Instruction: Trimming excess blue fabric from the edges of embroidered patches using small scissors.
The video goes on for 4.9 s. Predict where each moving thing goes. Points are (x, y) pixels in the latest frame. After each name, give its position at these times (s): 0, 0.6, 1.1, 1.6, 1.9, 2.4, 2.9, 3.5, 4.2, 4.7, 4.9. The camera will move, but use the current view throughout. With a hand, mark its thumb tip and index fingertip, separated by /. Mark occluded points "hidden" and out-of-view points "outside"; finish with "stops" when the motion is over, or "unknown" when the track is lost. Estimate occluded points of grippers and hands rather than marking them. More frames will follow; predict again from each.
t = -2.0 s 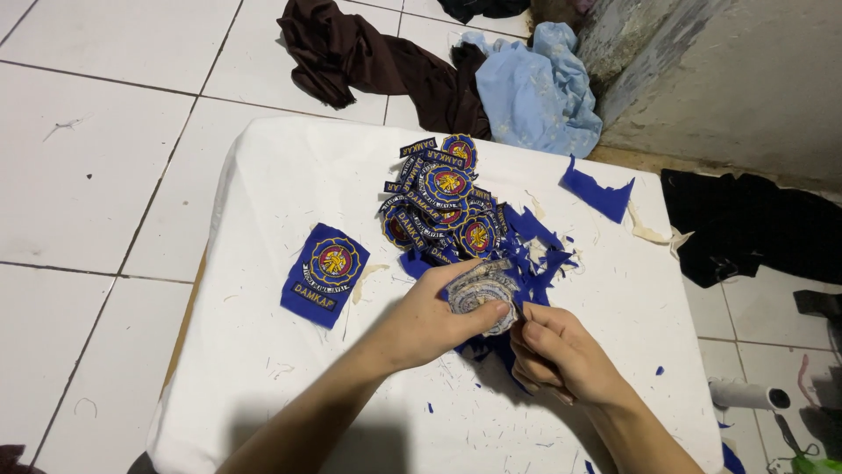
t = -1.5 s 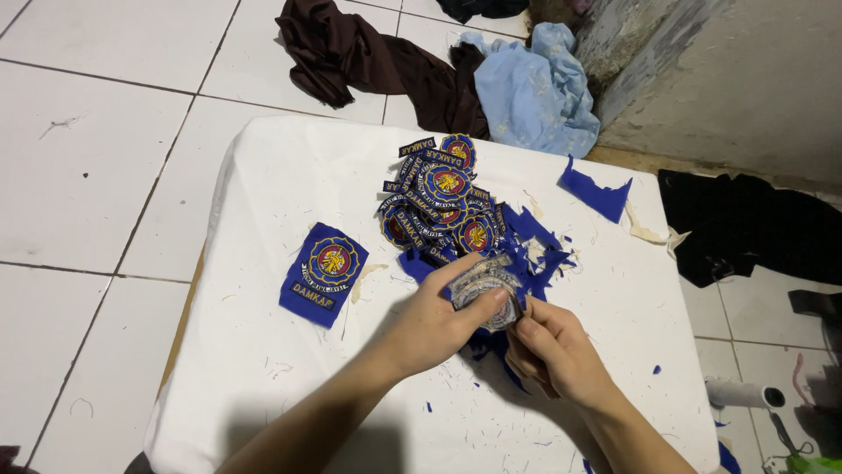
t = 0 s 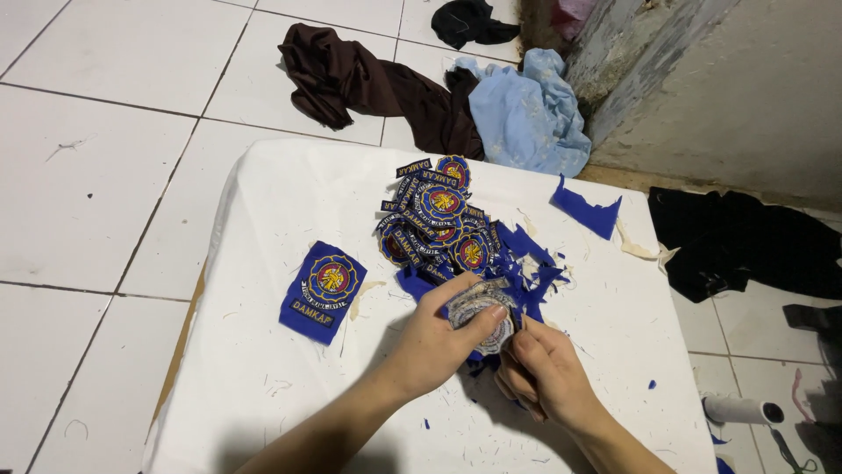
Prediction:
small thread snips: (520, 327) (545, 335) (537, 341) (536, 343) (535, 345) (545, 312) (535, 333) (533, 341) (527, 332) (525, 322) (521, 325)
left hand: (499, 310)/(484, 283) (503, 315)/(491, 310) (504, 316)/(489, 306) (500, 315)/(496, 302) (501, 315)/(506, 300) (502, 314)/(493, 300) (496, 305)/(490, 287) (501, 309)/(486, 298) (498, 300)/(497, 289) (497, 302)/(498, 289) (502, 307)/(501, 300)
right hand: (517, 331)/(495, 352) (541, 326)/(539, 361) (533, 331)/(543, 368) (534, 334)/(538, 368) (535, 337)/(543, 368) (531, 321)/(528, 331) (542, 319)/(512, 346) (534, 334)/(540, 365) (527, 317)/(535, 366) (521, 325)/(531, 353) (517, 330)/(535, 357)

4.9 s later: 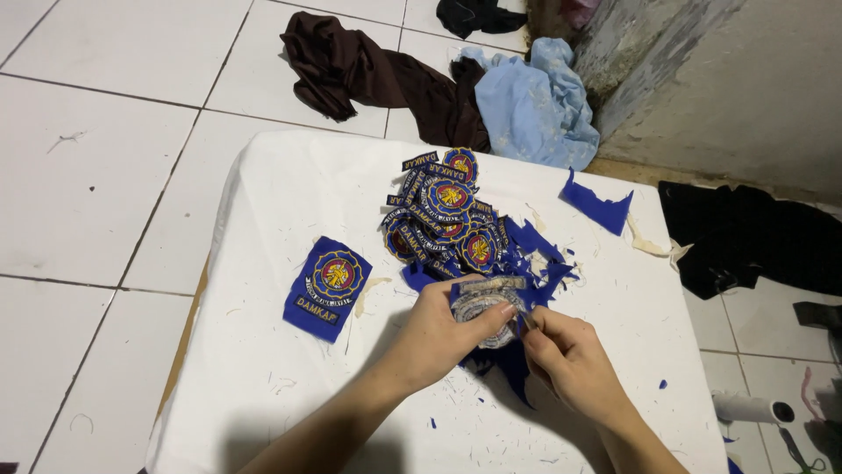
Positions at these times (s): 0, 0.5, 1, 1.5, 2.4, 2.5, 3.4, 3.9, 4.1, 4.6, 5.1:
embroidered patch with blue fabric: (488, 309) (488, 311) (488, 315) (490, 316) (491, 315) (490, 316) (495, 326) (497, 325) (486, 318) (479, 317) (481, 324)
small thread snips: (529, 324) (528, 325) (526, 324) (526, 325) (526, 325) (526, 324) (528, 327) (534, 330) (537, 341) (562, 346) (551, 348)
left hand: (510, 306)/(509, 299) (511, 309)/(512, 299) (505, 303)/(506, 306) (504, 301)/(507, 304) (504, 302)/(508, 292) (503, 302)/(507, 295) (509, 312)/(495, 322) (513, 322)/(515, 307) (500, 311)/(508, 293) (491, 308)/(498, 295) (497, 322)/(505, 307)
right hand: (524, 329)/(543, 357) (530, 326)/(543, 359) (525, 327)/(541, 360) (525, 326)/(541, 360) (527, 327)/(543, 363) (526, 326)/(542, 361) (525, 330)/(543, 362) (539, 323)/(552, 378) (541, 335)/(555, 376) (556, 343)/(565, 373) (547, 336)/(557, 377)

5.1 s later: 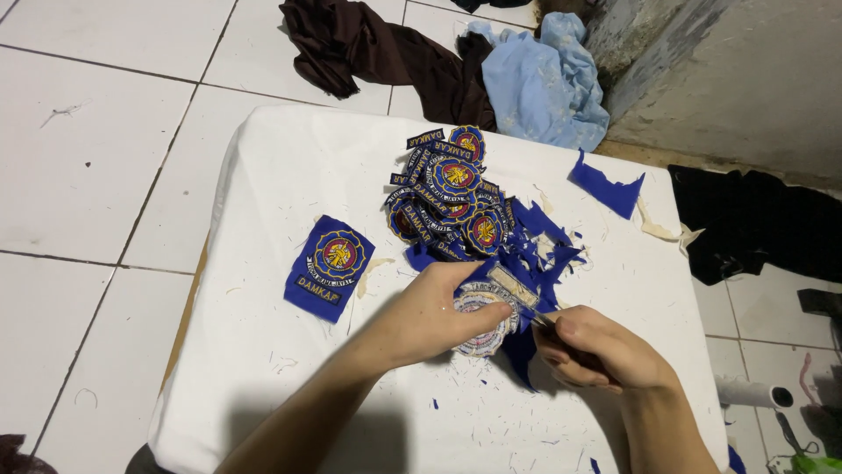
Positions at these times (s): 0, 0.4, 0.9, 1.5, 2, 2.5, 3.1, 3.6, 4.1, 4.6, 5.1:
embroidered patch with blue fabric: (491, 308) (491, 308) (490, 309) (493, 314) (494, 316) (486, 298) (497, 321) stops
small thread snips: (560, 333) (554, 328) (552, 326) (553, 329) (552, 330) (573, 302) (574, 289) (538, 306) (533, 311) (544, 304) (533, 306)
left hand: (508, 306)/(515, 291) (505, 305)/(512, 297) (504, 306)/(515, 299) (507, 312)/(515, 307) (511, 313)/(519, 306) (499, 283)/(511, 267) (506, 302)/(503, 289) (506, 283)/(511, 284) (507, 290)/(515, 290) (504, 279)/(511, 280) (508, 284)/(515, 284)
right hand: (558, 321)/(566, 362) (553, 321)/(571, 355) (549, 322)/(575, 355) (548, 326)/(579, 357) (552, 325)/(578, 358) (587, 285)/(569, 336) (546, 288)/(540, 283) (522, 319)/(541, 327) (524, 324)/(543, 335) (526, 312)/(540, 327) (524, 322)/(544, 334)

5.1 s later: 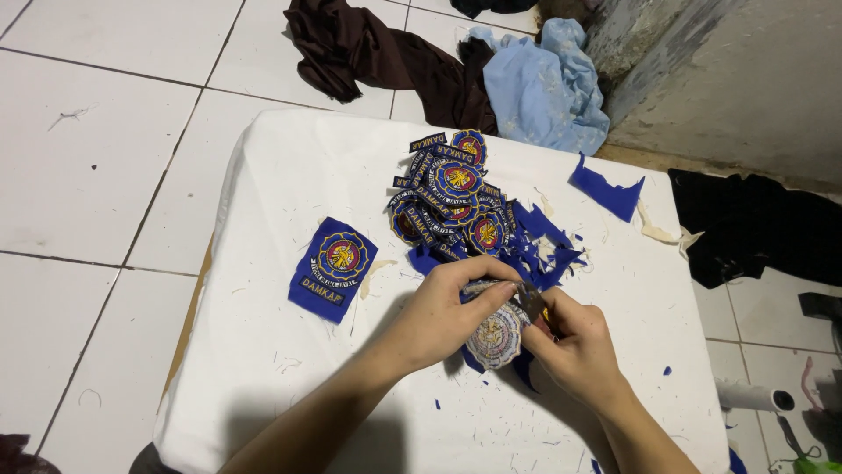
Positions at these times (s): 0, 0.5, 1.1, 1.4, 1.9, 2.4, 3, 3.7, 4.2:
embroidered patch with blue fabric: (495, 324) (493, 323) (491, 314) (491, 318) (494, 318) (498, 291) (521, 302) (509, 292) (479, 251)
small thread snips: (535, 308) (534, 310) (550, 302) (535, 303) (532, 305) (560, 277) (580, 281) (593, 289) (539, 304)
left hand: (511, 286)/(518, 286) (510, 287)/(521, 287) (504, 270)/(512, 271) (507, 281)/(516, 279) (512, 284)/(518, 281) (497, 269)/(511, 264) (491, 263)/(507, 218) (518, 285)/(520, 298) (502, 263)/(502, 268)
right hand: (526, 324)/(546, 335) (525, 326)/(548, 337) (524, 313)/(541, 321) (520, 316)/(545, 331) (524, 321)/(543, 334) (551, 284)/(551, 311) (535, 297)/(532, 289) (547, 296)/(544, 290) (527, 311)/(536, 329)

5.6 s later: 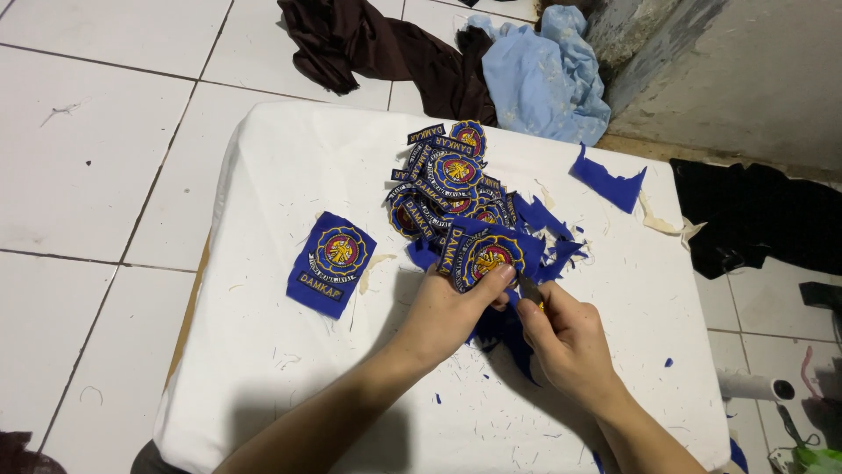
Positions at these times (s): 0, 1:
left hand: (507, 268)/(509, 271) (512, 273)/(514, 252)

